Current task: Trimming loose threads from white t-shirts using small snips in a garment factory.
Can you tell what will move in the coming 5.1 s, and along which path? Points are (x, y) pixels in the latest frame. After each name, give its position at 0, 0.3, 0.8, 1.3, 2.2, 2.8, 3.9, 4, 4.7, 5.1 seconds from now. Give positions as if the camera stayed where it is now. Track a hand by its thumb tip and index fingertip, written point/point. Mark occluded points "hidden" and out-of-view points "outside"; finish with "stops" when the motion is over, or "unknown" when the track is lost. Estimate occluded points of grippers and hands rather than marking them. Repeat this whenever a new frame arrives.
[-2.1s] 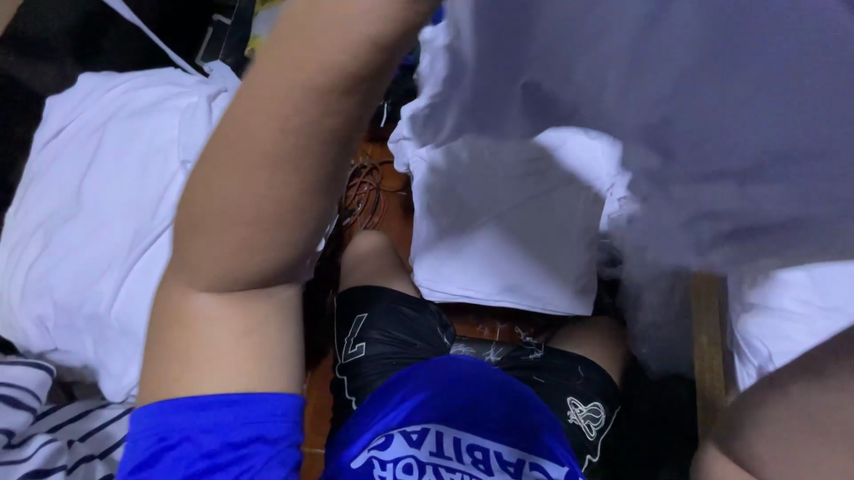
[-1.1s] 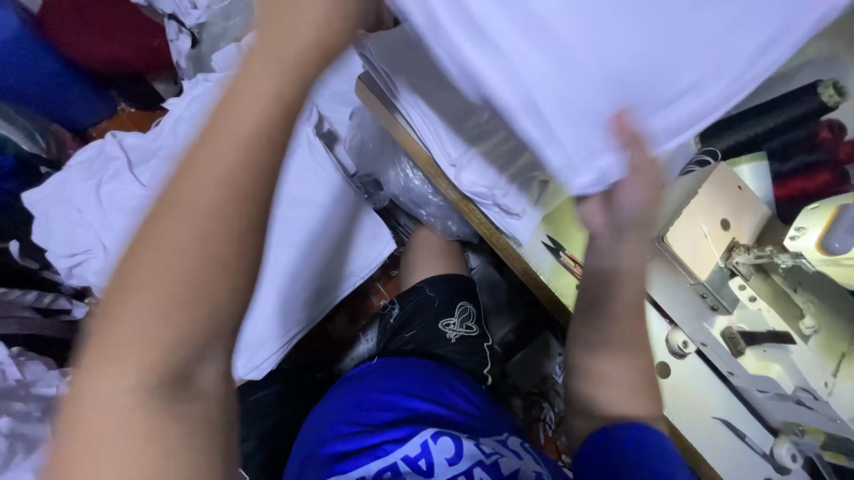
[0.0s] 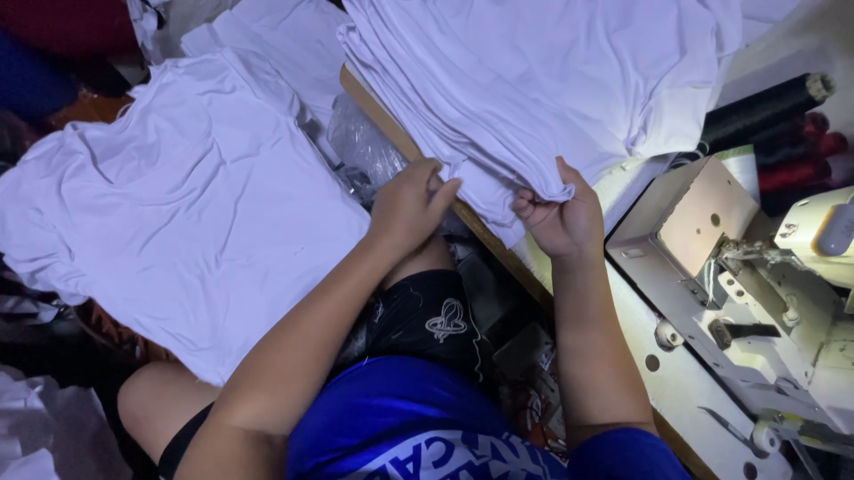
stack of white t-shirts: (547, 80) (547, 81) (546, 83) (545, 80) (558, 63) (527, 64) (499, 141) stops
left hand: (459, 186)/(442, 173) (485, 158)/(461, 152) (460, 222)/(459, 229) (507, 183)/(498, 197) outside/(357, 23) (365, 15)/(346, 36) (277, 338)/(244, 310) (273, 340)/(242, 312) (355, 348)/(346, 352) (351, 331)/(354, 303)
right hand: (557, 156)/(534, 174) (556, 156)/(531, 174) (556, 154)/(529, 170) (549, 163)/(520, 177) (540, 175)/(531, 172) (562, 32)/(594, 20) (293, 304)/(313, 296) (336, 319)/(356, 308) (377, 280)/(385, 270) (368, 263)/(378, 259)

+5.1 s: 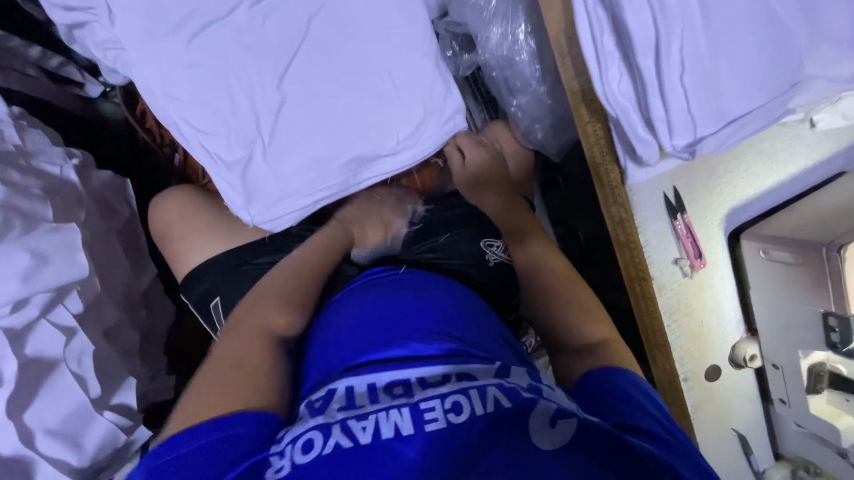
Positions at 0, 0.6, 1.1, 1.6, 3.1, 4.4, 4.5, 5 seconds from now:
stack of white t-shirts: (280, 80) (280, 80) (280, 80) (280, 80) (289, 53) outside outside (301, 50)
left hand: (396, 227)/(408, 199) (342, 224)/(336, 222) (326, 225)/(316, 205) (317, 217)/(307, 199) (234, 156)/(207, 151) outside outside (233, 142)/(212, 119)
right hand: (441, 159)/(453, 159) (464, 125)/(470, 142) (415, 109)/(434, 95) (401, 121)/(421, 100) (407, 101)/(403, 100) outside outside (347, 165)/(349, 166)

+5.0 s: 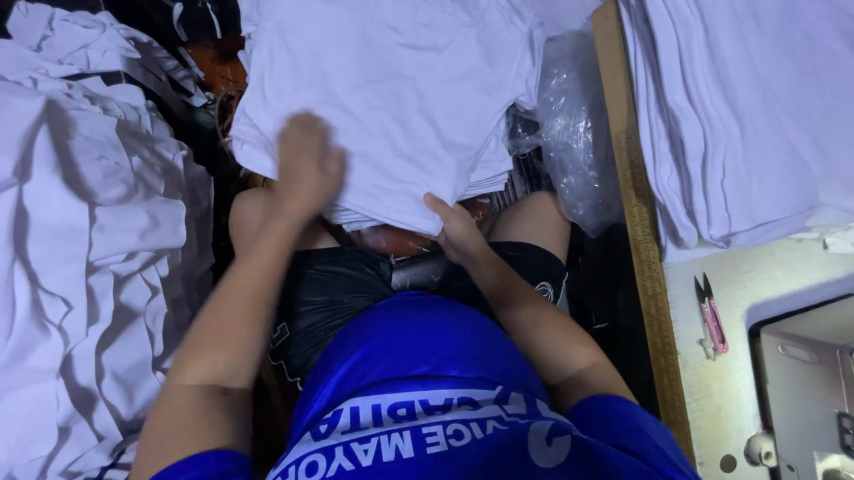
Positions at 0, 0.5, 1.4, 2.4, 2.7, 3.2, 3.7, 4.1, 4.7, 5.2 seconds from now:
stack of white t-shirts: (387, 93) (385, 94) (375, 115) stops
pink thread snips with black blades: (710, 316) (710, 316) (710, 316) (708, 306) (591, 267) (441, 217) (437, 193) (456, 214) (455, 219) (459, 207)
left hand: (335, 151)/(324, 130) (399, 174)/(381, 145) (388, 120)/(364, 79) (471, 280)/(463, 261) (440, 289)/(442, 283) (393, 269)/(400, 266) (406, 204)/(416, 207) (413, 211)/(410, 223) stops
right hand: (423, 189)/(419, 192) (430, 197)/(434, 227) (454, 51)/(479, 11) (716, 315)/(712, 313) (532, 278)/(543, 258) (421, 220)/(423, 224) (418, 205)/(412, 207) (434, 215)/(433, 207) (431, 220)/(430, 213) (440, 206)/(437, 208)

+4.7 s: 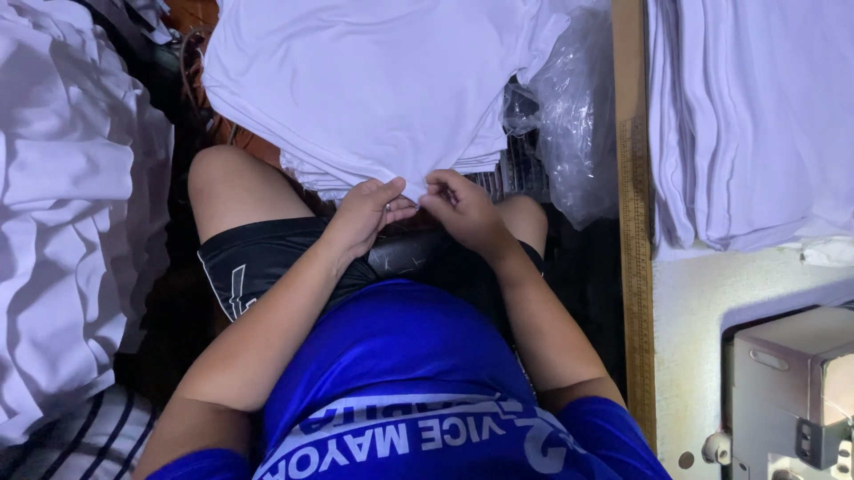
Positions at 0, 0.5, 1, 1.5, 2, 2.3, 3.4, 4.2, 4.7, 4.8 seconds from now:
pink thread snips with black blades: (448, 195) (454, 182) (436, 197) (430, 197) (438, 196) (439, 191) (431, 189) (432, 188) (426, 183) (425, 184)
right hand: (425, 192)/(425, 184) (437, 178)/(433, 180) (433, 203)/(434, 191) (429, 199)/(431, 194) (431, 201)/(436, 193) (420, 195)/(426, 182) (425, 195)/(431, 186) (429, 192)/(434, 187) (420, 188)/(426, 186) (421, 185)/(426, 187)

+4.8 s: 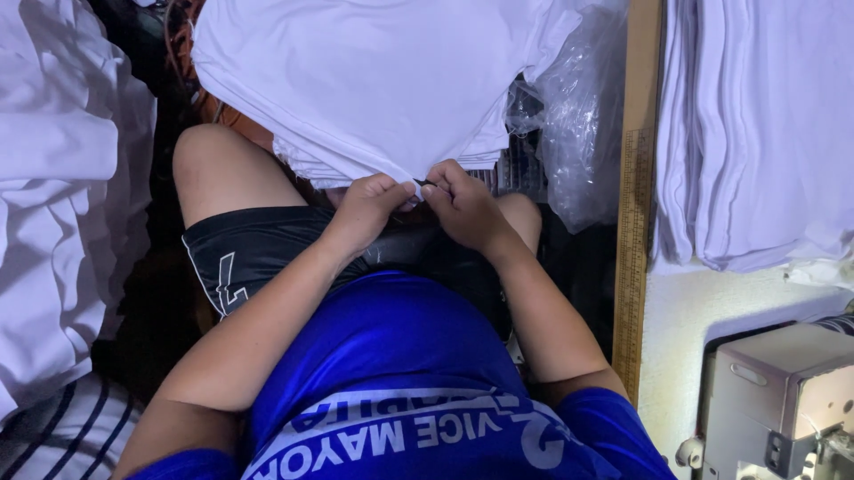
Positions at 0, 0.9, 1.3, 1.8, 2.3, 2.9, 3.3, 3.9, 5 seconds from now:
pink thread snips with black blades: (432, 184) (425, 183) (425, 182) (422, 181) (426, 181) (422, 175) (432, 187) (421, 181) (433, 164)
left hand: (414, 184)/(413, 198) (410, 191)/(411, 205) (411, 191)/(415, 202) (413, 194)/(418, 199) (412, 193)/(416, 199) (403, 175)/(401, 191) (400, 173)/(400, 189) (401, 177)/(402, 191) (400, 183)/(402, 198)
right hand: (427, 185)/(433, 187) (423, 184)/(430, 190) (424, 192)/(429, 182) (422, 187)/(425, 187) (419, 190)/(423, 178) (407, 176)/(408, 180) (427, 194)/(433, 184) (413, 187)/(417, 179) (428, 167)/(428, 163)

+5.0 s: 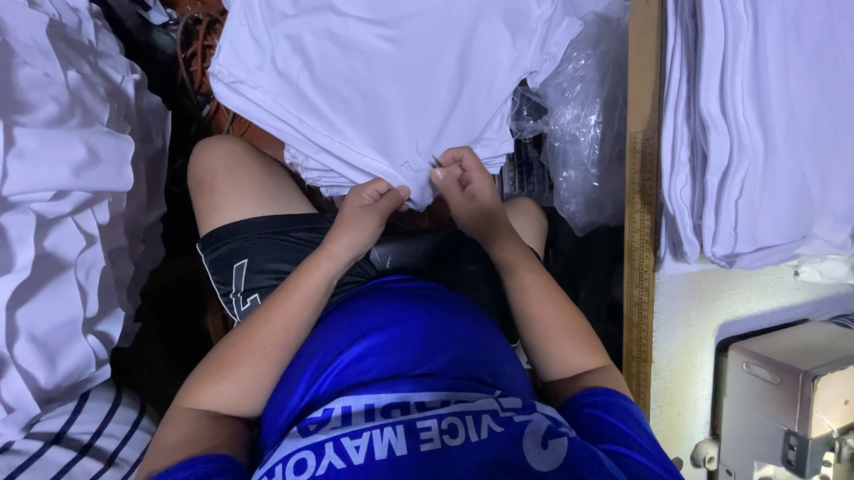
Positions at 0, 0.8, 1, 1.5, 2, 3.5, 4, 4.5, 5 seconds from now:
pink thread snips with black blades: (442, 168) (454, 187) (429, 167) (463, 174) (430, 201) (447, 181) (460, 181) (446, 187) (468, 191)
left hand: (409, 187)/(411, 201) (387, 122)/(382, 137) (388, 129)/(380, 145) (428, 200)/(427, 172) (322, 14)/outside (419, 177)/(417, 192) (427, 171)/(423, 184) (424, 178)/(423, 191) (401, 132)/(391, 131)
right hand: (437, 171)/(436, 167) (434, 189)/(443, 176) (408, 167)/(417, 153) (444, 156)/(445, 170) (416, 204)/(425, 187) (436, 175)/(430, 171) (455, 184)/(453, 178) (433, 188)/(436, 179) (448, 187)/(457, 190)

